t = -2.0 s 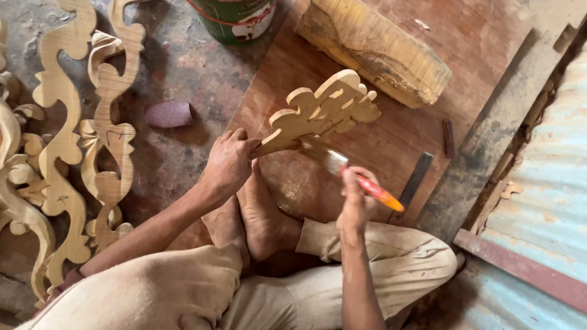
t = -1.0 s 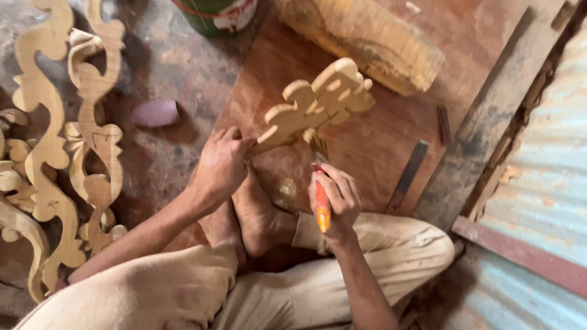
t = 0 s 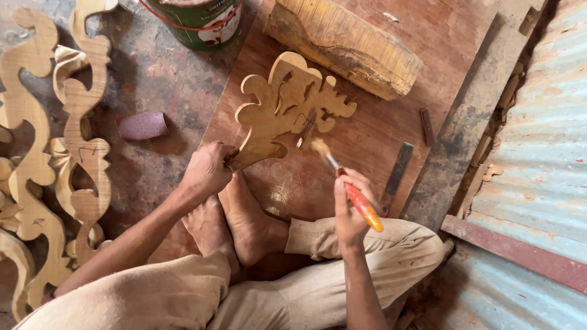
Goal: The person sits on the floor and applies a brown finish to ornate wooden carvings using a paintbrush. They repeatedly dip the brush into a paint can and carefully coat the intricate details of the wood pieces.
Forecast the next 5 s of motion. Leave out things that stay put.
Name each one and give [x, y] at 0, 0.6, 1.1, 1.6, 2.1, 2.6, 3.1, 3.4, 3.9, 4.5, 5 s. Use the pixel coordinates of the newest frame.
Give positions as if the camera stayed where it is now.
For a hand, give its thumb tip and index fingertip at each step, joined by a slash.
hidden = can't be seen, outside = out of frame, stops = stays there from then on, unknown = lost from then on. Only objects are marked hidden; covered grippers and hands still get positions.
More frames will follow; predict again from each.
paintbrush with red-orange handle: [345, 180] [328, 174] [404, 177] [453, 217] [405, 194] [433, 199] [397, 192] [399, 180] [354, 145] [365, 153] [366, 157]
leaf-shaped wooden carving: [287, 108] [280, 108] [280, 116] [278, 114] [289, 114] [294, 122] [264, 135] [259, 129] [250, 123] [255, 128] [253, 130]
left hand: [235, 165]/[237, 154] [231, 162]/[231, 154] [246, 156]/[235, 163] [231, 167]/[228, 158] [235, 173]/[250, 145] [261, 126]/[268, 109] [218, 129]/[220, 103] [213, 127]/[221, 102] [201, 120]/[218, 103] [207, 118]/[219, 101] [204, 123]/[217, 101]
right hand: [339, 181]/[341, 178] [323, 169]/[326, 167] [360, 215]/[391, 239] [368, 260]/[419, 275] [394, 197]/[398, 189] [427, 198]/[436, 192] [392, 187]/[399, 183] [395, 177]/[403, 172] [358, 146]/[360, 147] [361, 158]/[363, 153] [356, 167]/[356, 162]

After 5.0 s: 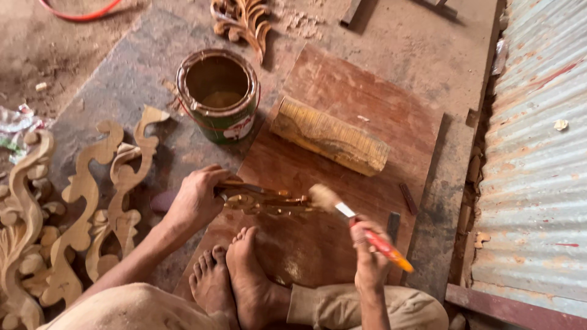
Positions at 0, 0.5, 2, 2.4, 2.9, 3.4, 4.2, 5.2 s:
paintbrush with red-orange handle: [359, 224] [358, 230] [355, 231] [358, 226] [357, 232] [364, 224] [376, 231] [359, 222]
left hand: [226, 195]/[237, 179] [227, 195]/[234, 177] [225, 190]/[236, 177] [227, 188]/[238, 176] [227, 190]/[236, 176] [228, 192]/[235, 177] [221, 184]/[231, 169] [217, 187]/[233, 170]
right hand: [351, 233]/[351, 229] [352, 237]/[352, 231] [344, 237]/[346, 236] [364, 229]/[368, 225] [363, 231]/[367, 229] [362, 225]/[367, 224] [370, 230]/[370, 228] [352, 218]/[355, 218]

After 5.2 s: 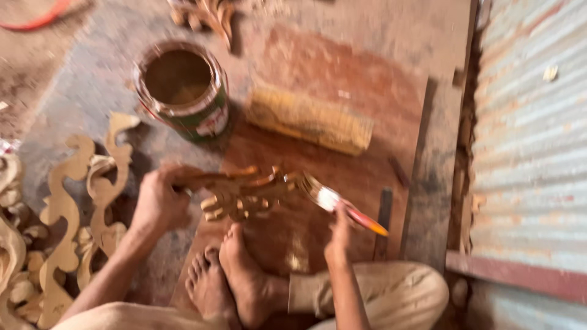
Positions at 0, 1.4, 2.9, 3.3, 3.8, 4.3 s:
paintbrush with red-orange handle: [344, 205] [301, 193] [308, 198] [327, 199] [327, 190] [316, 182]
left hand: [188, 191]/[202, 171] [198, 239]/[195, 239] [192, 245]/[194, 233] [190, 244]/[195, 233] [195, 240]/[200, 230] [198, 244]/[200, 234]
right hand: [336, 203]/[339, 202] [301, 198]/[303, 195] [305, 198]/[306, 194] [320, 193]/[321, 194] [319, 187]/[321, 186] [311, 184]/[314, 181]

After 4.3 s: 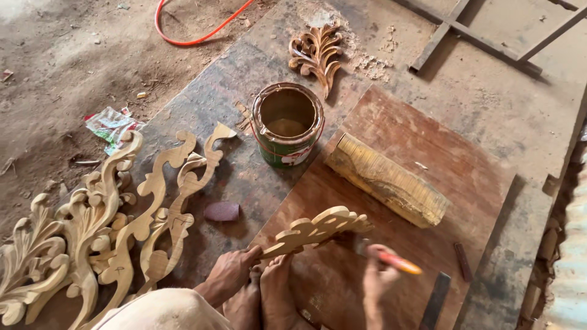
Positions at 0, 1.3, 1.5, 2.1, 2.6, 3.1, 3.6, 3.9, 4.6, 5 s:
paintbrush with red-orange handle: [376, 251] [396, 268] [413, 279] [361, 239] [350, 232] [341, 228] [350, 230] [359, 229] [346, 235] [356, 244]
leaf-shaped wooden carving: [315, 229] [303, 219] [296, 221] [292, 222] [283, 219] [279, 221] [289, 228] [306, 231] [288, 221] [290, 226]
left hand: [250, 266]/[254, 257] [252, 268]/[261, 264] [252, 252]/[249, 264] [255, 212]/[258, 220] [231, 230]/[255, 207] [242, 227]/[255, 210] [263, 227]/[273, 216] [293, 234]/[301, 215] [257, 226]/[268, 213] [254, 231]/[265, 214]
right hand: [371, 251]/[374, 250] [390, 268]/[394, 268] [408, 273]/[412, 273] [360, 236]/[362, 237] [345, 231]/[346, 231] [336, 226]/[340, 225] [337, 224]/[341, 226] [329, 223]/[333, 224] [342, 230]/[344, 229] [351, 235]/[354, 234]

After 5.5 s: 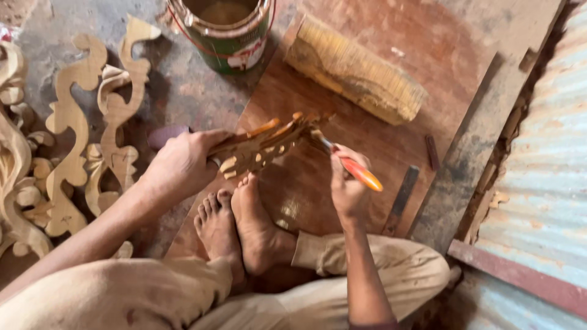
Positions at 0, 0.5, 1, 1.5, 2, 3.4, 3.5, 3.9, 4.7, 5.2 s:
paintbrush with red-orange handle: [341, 158] [372, 191] [380, 201] [372, 193] [369, 187] [342, 154] [351, 148] [341, 148] [344, 154] [385, 125]
leaf-shaped wooden carving: [266, 145] [270, 149] [264, 134] [281, 142] [278, 140] [272, 136] [270, 131] [266, 129] [263, 130] [267, 139]
left hand: [219, 158]/[235, 136] [249, 186]/[267, 160] [243, 180]/[250, 180] [232, 173]/[230, 163] [231, 183]/[225, 174] [228, 184]/[225, 178] [224, 184]/[219, 172] [218, 173]/[222, 156] [217, 174]/[224, 153] [222, 173]/[218, 169]
right hand: [336, 157]/[339, 155] [363, 190]/[367, 188] [374, 201]/[380, 198] [370, 191]/[375, 193] [365, 183]/[368, 181] [344, 153]/[347, 150] [348, 144]/[347, 145] [338, 144]/[335, 144] [338, 147]/[342, 147] [371, 118]/[373, 120]

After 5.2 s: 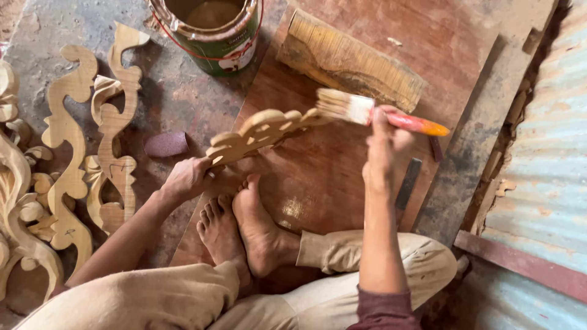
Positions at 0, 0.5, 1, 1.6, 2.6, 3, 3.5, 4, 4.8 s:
paintbrush with red-orange handle: [379, 114] [367, 122] [364, 122] [371, 130] [378, 133] [386, 137] [424, 153] [381, 122] [431, 170]
leaf-shaped wooden carving: [261, 133] [263, 130] [259, 131] [262, 134] [262, 131] [252, 120] [259, 135] [266, 142] [282, 147]
left hand: [217, 169]/[213, 166] [211, 170]/[209, 165] [215, 171]/[207, 168] [215, 170]/[209, 166] [213, 170]/[207, 168] [209, 171]/[218, 160] [207, 186]/[213, 205] [214, 195]/[221, 210] [203, 163]/[215, 139]
right hand: [364, 107]/[367, 109] [359, 124]/[364, 125] [372, 121]/[373, 122] [366, 121]/[368, 123] [369, 140]/[374, 139] [388, 137]/[387, 139] [429, 154]/[435, 155] [393, 117]/[393, 118] [435, 169]/[436, 168]

